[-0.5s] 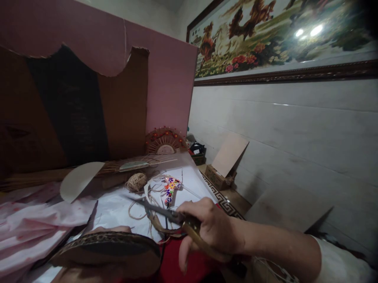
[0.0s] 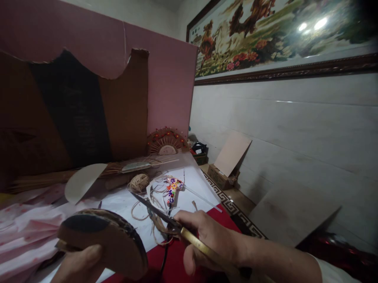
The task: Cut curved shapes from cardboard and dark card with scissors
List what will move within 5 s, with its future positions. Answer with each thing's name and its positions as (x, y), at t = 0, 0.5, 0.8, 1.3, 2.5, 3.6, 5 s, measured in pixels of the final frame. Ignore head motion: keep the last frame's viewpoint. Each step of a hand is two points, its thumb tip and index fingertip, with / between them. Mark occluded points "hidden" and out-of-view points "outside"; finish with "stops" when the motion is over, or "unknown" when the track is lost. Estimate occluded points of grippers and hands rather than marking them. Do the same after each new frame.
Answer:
gold-handled scissors: (176, 227) (158, 193) (123, 212) (168, 163) (171, 176) (180, 192) (169, 238)
cardboard semicircle with blue patch: hidden (130, 241) (140, 251) (139, 204) (128, 206) (138, 206) (94, 201)
right hand: outside/(179, 242) (144, 234)/(146, 200) (129, 260)/(124, 219) (157, 177)/(157, 164) (163, 186)/(159, 180) (161, 219)/(169, 193) outside/(170, 259)

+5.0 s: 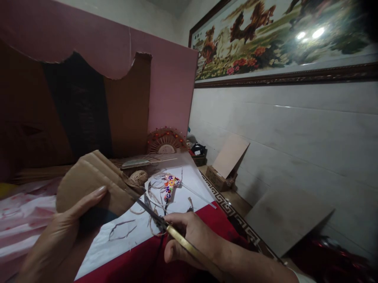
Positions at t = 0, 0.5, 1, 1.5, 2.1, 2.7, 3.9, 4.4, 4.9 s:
gold-handled scissors: (164, 225) (163, 225) (164, 222) (166, 219) (173, 216) (171, 220) (172, 225) (169, 224) (166, 224)
cardboard semicircle with blue patch: (97, 189) (101, 190) (109, 190) (105, 188) (118, 186) (117, 188) (122, 193) (128, 200) (125, 201)
left hand: (107, 191)/(100, 182) (112, 194)/(102, 180) (120, 193)/(109, 177) (116, 193)/(108, 180) (125, 190)/(118, 178) (127, 193)/(119, 179) (132, 196)/(123, 183) (140, 203)/(131, 196) (138, 206)/(127, 197)
right hand: (157, 278)/(164, 244) (153, 269)/(160, 236) (157, 270)/(168, 239) (170, 253)/(163, 236) (185, 213)/(168, 235) (164, 262)/(172, 237) (162, 264)/(179, 243) (159, 260)/(171, 244) (160, 257)/(163, 240)

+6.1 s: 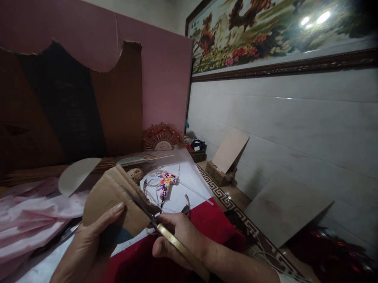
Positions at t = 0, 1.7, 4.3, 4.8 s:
gold-handled scissors: (155, 222) (151, 219) (151, 230) (150, 229)
cardboard semicircle with blue patch: (117, 204) (120, 213) (119, 219) (122, 219)
left hand: (130, 208)/(121, 197) (131, 212)/(131, 204) (133, 226)/(128, 208) (137, 229)/(130, 212)
right hand: (146, 257)/(150, 240) (144, 238)/(144, 218) (137, 264)/(136, 243) (141, 257)/(144, 248)

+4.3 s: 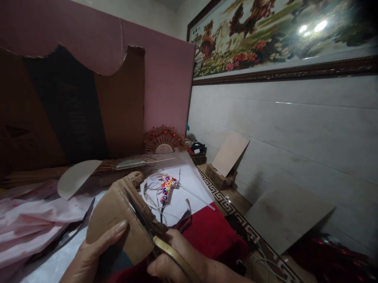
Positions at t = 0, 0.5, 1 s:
right hand: (138, 273)/(137, 250) (142, 265)/(145, 255) (131, 279)/(139, 256)

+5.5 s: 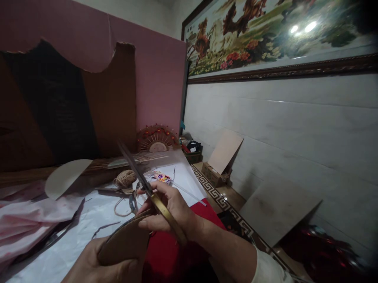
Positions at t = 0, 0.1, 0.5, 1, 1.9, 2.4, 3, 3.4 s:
gold-handled scissors: (150, 193) (154, 185) (176, 179) (179, 187) (178, 203) (158, 203) (141, 237) (138, 238)
cardboard semicircle with blue patch: (127, 244) (130, 241) (136, 214) (136, 205) (93, 252) (76, 241) (65, 238) (61, 242)
right hand: (134, 234)/(139, 194) (137, 224)/(144, 189) (162, 191)/(167, 179) (164, 191)/(169, 185) (147, 224)/(162, 199) (146, 219)/(147, 209) outside/(137, 254) outside/(136, 257)

